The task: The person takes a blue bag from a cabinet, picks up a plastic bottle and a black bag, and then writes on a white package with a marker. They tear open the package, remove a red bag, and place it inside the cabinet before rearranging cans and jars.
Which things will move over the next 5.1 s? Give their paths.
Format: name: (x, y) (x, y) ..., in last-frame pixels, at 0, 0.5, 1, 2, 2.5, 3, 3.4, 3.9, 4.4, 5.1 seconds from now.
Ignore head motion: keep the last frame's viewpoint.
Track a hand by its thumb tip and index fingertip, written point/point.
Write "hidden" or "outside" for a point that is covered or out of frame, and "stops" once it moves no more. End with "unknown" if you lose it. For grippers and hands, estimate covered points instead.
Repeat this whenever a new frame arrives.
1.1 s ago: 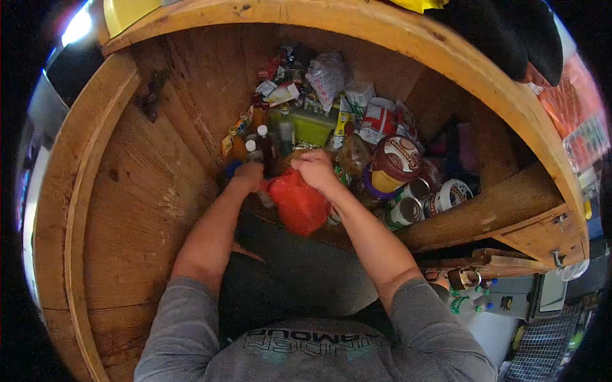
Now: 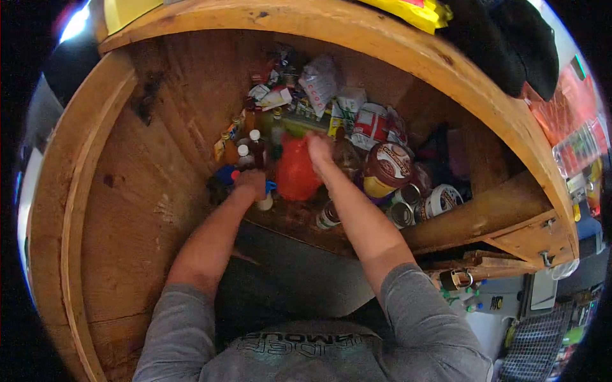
red plastic bag: (296, 170) (309, 169) (345, 172) stops
tin can with green and white label: (329, 214) (329, 214) (337, 209) (329, 212) (343, 229) (370, 235) (401, 225) (444, 191) (434, 187) (451, 190)
left hand: (259, 196)/(255, 185) (265, 199)/(258, 178) (327, 222)/(327, 190) (333, 229)/(326, 212) (344, 246)/(343, 226) (364, 264)/(369, 227) (388, 246)/(393, 206) (426, 204)/(437, 173) (428, 203)/(411, 171) (378, 269)/(378, 241)
right hand: (307, 131)/(306, 136) (317, 141)/(323, 135) (325, 267)/(325, 262) (378, 265)/(391, 258) (369, 268)/(382, 270) (352, 258)/(368, 225) (356, 261)/(368, 233) (352, 273)/(363, 243) (356, 274)/(367, 244) (356, 269)/(373, 239)

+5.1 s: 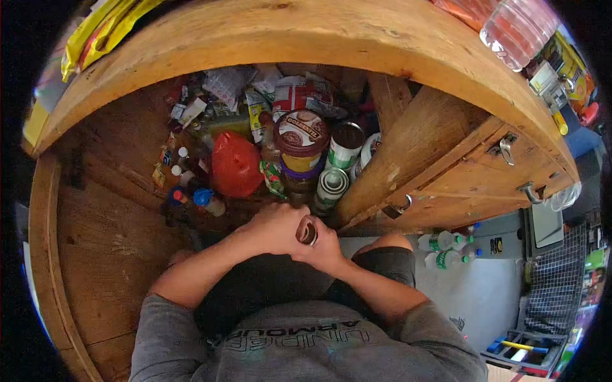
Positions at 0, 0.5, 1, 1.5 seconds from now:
tin can with green and white label: (306, 232) (330, 178) (345, 171) (342, 171)
left hand: (306, 250)/(302, 220) (327, 189)/(317, 161) (345, 189)/(333, 161) (345, 186)/(339, 156)
right hand: (291, 254)/(303, 217) (294, 235)/(309, 212) (302, 243)/(309, 224) (330, 255)/(341, 242)

